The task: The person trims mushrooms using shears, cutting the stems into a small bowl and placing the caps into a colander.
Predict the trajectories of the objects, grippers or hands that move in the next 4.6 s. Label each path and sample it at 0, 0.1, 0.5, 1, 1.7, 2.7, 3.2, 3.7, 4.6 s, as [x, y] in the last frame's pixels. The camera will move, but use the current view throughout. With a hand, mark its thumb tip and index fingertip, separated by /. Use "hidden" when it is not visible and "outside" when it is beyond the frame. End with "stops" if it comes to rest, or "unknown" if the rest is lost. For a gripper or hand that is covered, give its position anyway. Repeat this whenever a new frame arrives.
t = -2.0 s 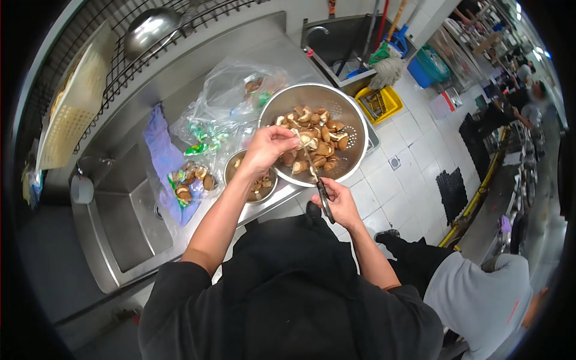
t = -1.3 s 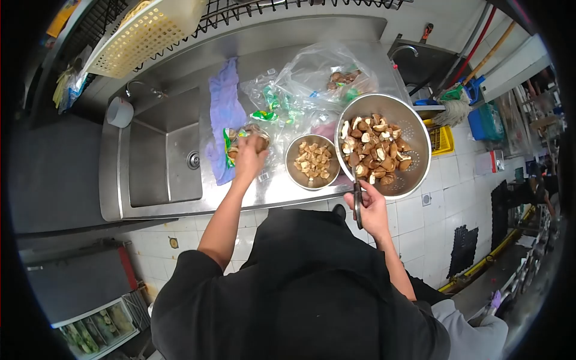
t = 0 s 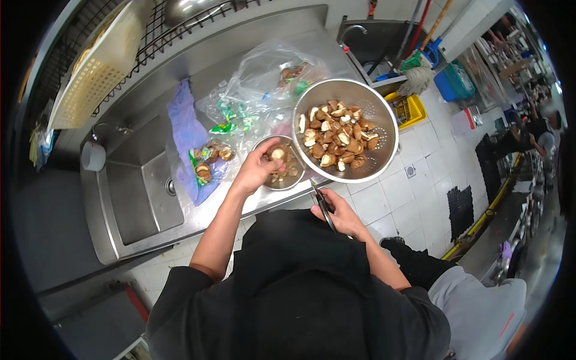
black-handled kitchen shears: [320, 202] [321, 190] [353, 175] [347, 179] [323, 186] [300, 187] [325, 183] [349, 176] [316, 184]
shiitake mushroom: [277, 156] [300, 151] [333, 132] [337, 140] hidden hidden hidden hidden hidden
shiitake mushroom: [225, 154] [225, 154] [225, 154] [225, 154] [218, 149] [262, 166] [311, 144] [341, 133] hidden
left hand: [282, 161]/[280, 144] [297, 157]/[293, 142] [326, 132]/[328, 124] [331, 143]/[326, 133] [228, 157]/[224, 149] [267, 175]/[259, 151] [311, 154]/[307, 131] [334, 135]/[331, 114] [204, 155]/[192, 145]
right hand: [312, 210]/[316, 195] [316, 206]/[319, 190] [343, 190]/[344, 179] [338, 195]/[343, 181] [312, 195]/[319, 180] [312, 208]/[312, 188] [316, 197]/[317, 184] [339, 194]/[345, 178] [306, 200]/[315, 178]

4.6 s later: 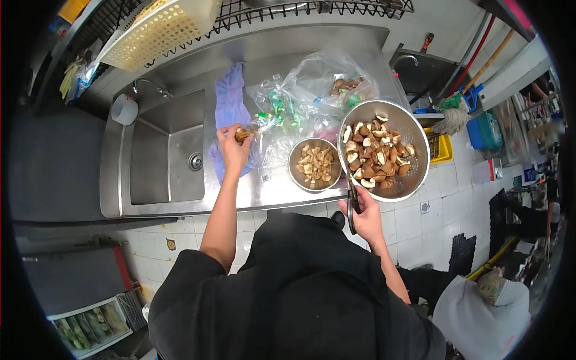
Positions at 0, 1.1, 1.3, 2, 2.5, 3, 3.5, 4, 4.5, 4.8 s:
black-handled kitchen shears: [351, 193] [343, 187] [331, 188] [335, 191] [363, 188] [387, 191] [383, 193] [366, 191] [341, 186] [337, 191]
green and clear mushroom packet: [244, 144] [244, 144] [244, 144] [244, 144] [244, 144] [244, 144] [244, 144] [244, 144] [244, 132] [245, 132]
shiitake mushroom: [241, 135] [293, 143] [295, 134] [310, 157] [354, 148] [382, 143] [381, 153] hidden hidden hidden
shiitake mushroom: hidden [263, 141] [263, 141] [263, 141] [263, 141] [263, 141] [263, 141] [263, 141] [269, 129] [271, 125]
left hand: [247, 138]/[238, 125] [290, 149]/[299, 137] [292, 141]/[294, 127] [309, 152]/[312, 151] [355, 151]/[353, 142] [383, 146]/[381, 134] [378, 155]/[374, 148] [254, 151]/[252, 150] [275, 136]/[269, 117] [277, 137]/[271, 120]
right hand: [339, 205]/[350, 187] [340, 208]/[349, 189] [329, 209]/[339, 189] [337, 212]/[346, 193] [355, 199]/[357, 187] [378, 199]/[375, 195] [376, 202]/[375, 196] [358, 203]/[360, 194] [334, 204]/[339, 189] [330, 209]/[335, 197]

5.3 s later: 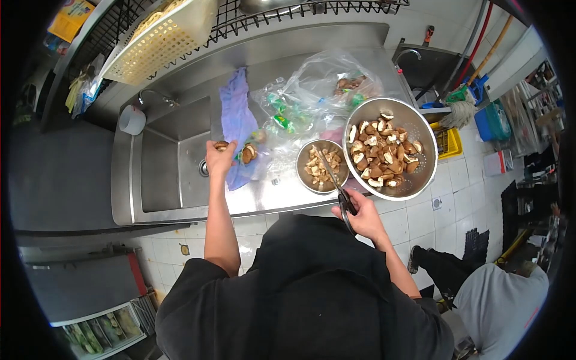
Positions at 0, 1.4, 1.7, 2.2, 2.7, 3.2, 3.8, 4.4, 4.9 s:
black-handled kitchen shears: [340, 191] [363, 197] [387, 189] [397, 193] [395, 193] [416, 190] [398, 197] [339, 206] [311, 198]
shiitake mushroom: [221, 146] [348, 154] [380, 146] [387, 144] [389, 153] hidden hidden hidden hidden
shiitake mushroom: hidden hidden hidden [370, 159] hidden hidden [373, 164] [308, 160] [307, 150]
left hand: [237, 143]/[225, 144] [347, 153]/[351, 153] [386, 146]/[387, 146] [391, 147]/[392, 142] [390, 154]/[389, 142] [390, 137]/[380, 134] [381, 143]/[385, 142] [302, 143]/[302, 144] [297, 143]/[298, 142]
right hand: [333, 211]/[341, 193] [354, 210]/[358, 196] [378, 202]/[382, 188] [387, 204]/[387, 194] [385, 209]/[391, 193] [410, 203]/[406, 195] [403, 220]/[410, 198] [336, 221]/[338, 218] [296, 210]/[308, 203]

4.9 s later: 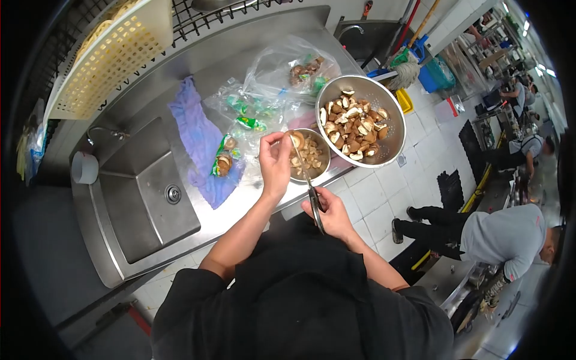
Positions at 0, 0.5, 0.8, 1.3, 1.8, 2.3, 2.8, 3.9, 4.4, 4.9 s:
black-handled kitchen shears: [311, 188] [348, 173] [385, 157] [390, 149] [338, 168] [270, 191] [259, 184] [333, 173] [331, 174] [336, 176]
shiitake mushroom: [294, 142] [342, 131] [375, 121] [363, 112] hidden hidden hidden hidden hidden hidden
large shiitake mushroom: [224, 163] [224, 163] [224, 163] [224, 163] [212, 160] [200, 158] [188, 155] [293, 149] [296, 156] [302, 160]
left hand: [285, 138]/[284, 136] [339, 131]/[333, 122] [371, 120]/[367, 108] [358, 114]/[351, 113] [230, 162]/[225, 153] [228, 160]/[224, 150] [194, 153]/[180, 148] [289, 140]/[294, 144] [292, 141]/[302, 152] [297, 144]/[306, 155]
right hand: [302, 205]/[307, 194] [340, 186]/[338, 180] [384, 169]/[378, 163] [388, 159]/[384, 154] [333, 182]/[334, 168] [266, 196]/[268, 202] [253, 190]/[272, 202] [341, 190]/[343, 167] [343, 192]/[345, 171] [344, 196]/[349, 174]

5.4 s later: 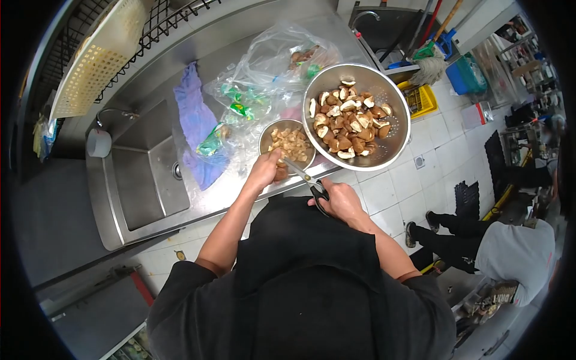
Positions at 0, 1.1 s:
black-handled kitchen shears: [310, 181] [360, 163]
large shiitake mushroom: [280, 166] [351, 114]
left hand: [277, 148]/[285, 163] [355, 120]/[351, 110]
right hand: [312, 201]/[328, 190] [349, 179]/[349, 171]

